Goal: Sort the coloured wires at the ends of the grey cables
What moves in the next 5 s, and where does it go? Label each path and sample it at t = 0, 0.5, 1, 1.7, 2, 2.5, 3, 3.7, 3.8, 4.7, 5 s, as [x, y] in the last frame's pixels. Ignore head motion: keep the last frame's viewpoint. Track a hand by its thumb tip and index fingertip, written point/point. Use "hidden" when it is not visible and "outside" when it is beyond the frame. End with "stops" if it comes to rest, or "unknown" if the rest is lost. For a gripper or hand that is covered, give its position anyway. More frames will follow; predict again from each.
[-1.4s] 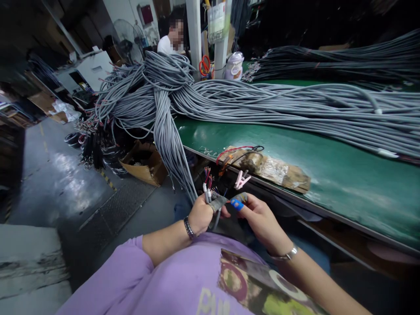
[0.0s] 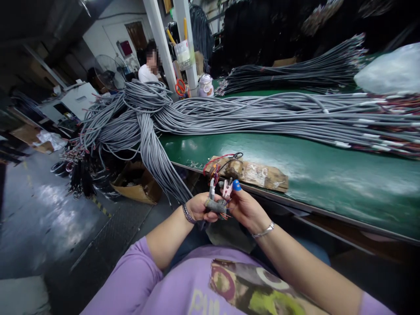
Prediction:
bunch of grey cables with coloured wire ends: [213, 192] [212, 195] [209, 196] [209, 195] [210, 196] [208, 198] [209, 203] [205, 199] stops
right hand: [233, 180]/[226, 190] [238, 178]/[226, 191] [234, 178]/[224, 189] [235, 177]/[226, 189] [237, 177]/[226, 189] [234, 180]/[224, 188] [224, 202]/[227, 205] [231, 187]/[227, 197] [230, 186]/[229, 197] [232, 179]/[223, 188] [233, 178]/[223, 189]

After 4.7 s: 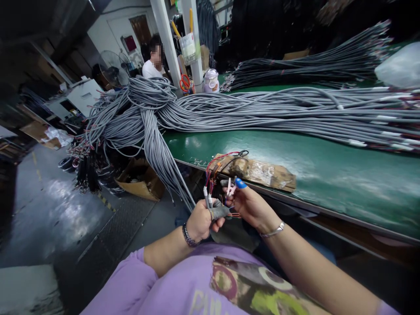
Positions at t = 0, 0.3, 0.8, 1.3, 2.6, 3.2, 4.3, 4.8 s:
left hand: [231, 206]/[223, 215] [232, 202]/[224, 211] [232, 205]/[223, 214] [228, 199]/[221, 207] [226, 198]/[222, 208] [228, 199]/[226, 210] [231, 203]/[226, 209] [230, 210]/[221, 218]
right hand: [236, 177]/[228, 186] [238, 176]/[227, 187] [241, 175]/[229, 186] [233, 179]/[229, 187] [240, 178]/[229, 187] [237, 177]/[229, 183] [237, 177]/[228, 184] [234, 198]/[233, 208]

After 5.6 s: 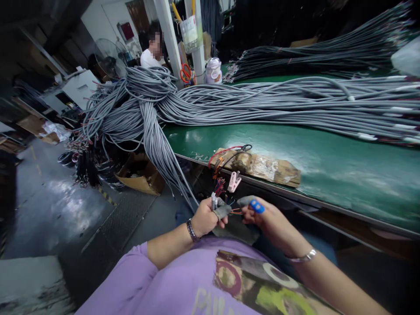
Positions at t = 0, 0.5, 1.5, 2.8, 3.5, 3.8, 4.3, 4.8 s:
bunch of grey cables with coloured wire ends: [215, 201] [217, 204] [208, 200] [209, 198] [210, 201] [206, 198] stops
left hand: [233, 205]/[224, 213] [236, 211]/[226, 218] [226, 201]/[221, 210] [225, 198]/[221, 207] [228, 205]/[223, 212] [221, 198]/[219, 205] [224, 201]/[219, 208] [220, 198]/[219, 207]
right hand: [249, 200]/[242, 204] [229, 206]/[233, 210] [237, 185]/[239, 193] [232, 205]/[231, 203] [225, 200]/[228, 203] [228, 204]/[226, 203] [232, 197]/[226, 202] [225, 200]/[226, 204]

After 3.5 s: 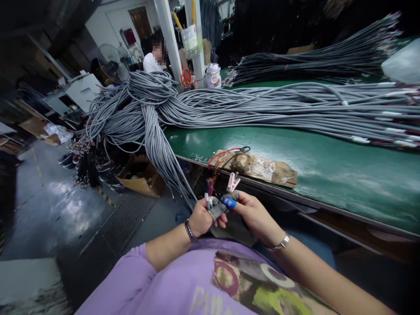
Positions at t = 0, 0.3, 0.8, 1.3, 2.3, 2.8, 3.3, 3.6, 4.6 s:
left hand: [227, 205]/[222, 212] [220, 199]/[218, 206] [223, 201]/[218, 208] [220, 198]/[218, 207] [223, 197]/[220, 206] [221, 196]/[217, 204] [222, 198]/[219, 205] [223, 193]/[219, 200] [225, 196]/[221, 204]
right hand: [224, 200]/[227, 203] [228, 204]/[225, 204] [230, 197]/[225, 202] [224, 200]/[225, 204] [227, 200]/[230, 205] [227, 200]/[229, 205] [225, 199]/[230, 205] [248, 178]/[235, 190] [239, 174]/[230, 182]

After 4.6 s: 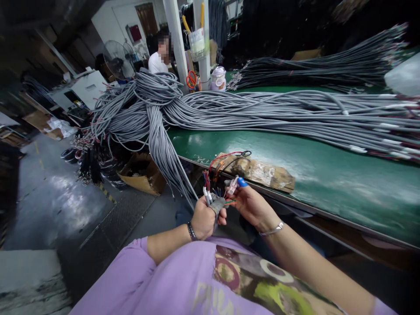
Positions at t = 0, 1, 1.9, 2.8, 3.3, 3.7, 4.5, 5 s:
right hand: [240, 177]/[231, 185] [238, 180]/[231, 182] [242, 182]/[235, 188] [240, 179]/[231, 184] [246, 184]/[229, 192] [228, 201]/[228, 203] [243, 184]/[233, 192] [237, 177]/[229, 185]

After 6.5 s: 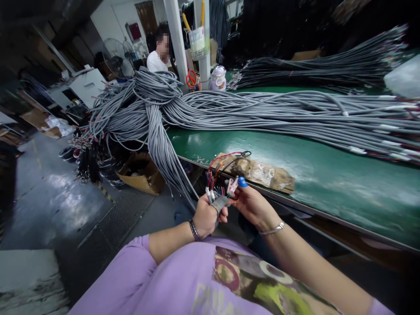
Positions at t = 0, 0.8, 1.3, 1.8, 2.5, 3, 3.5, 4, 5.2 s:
left hand: [228, 195]/[226, 203] [225, 198]/[223, 205] [227, 195]/[226, 202] [224, 198]/[221, 205] [226, 206]/[221, 213] [232, 197]/[227, 204] [233, 198]/[227, 206] [222, 193]/[220, 200] [223, 199]/[220, 206]
right hand: [238, 177]/[231, 185] [237, 178]/[231, 184] [240, 178]/[227, 186] [245, 179]/[229, 189] [226, 202]/[226, 204] unknown

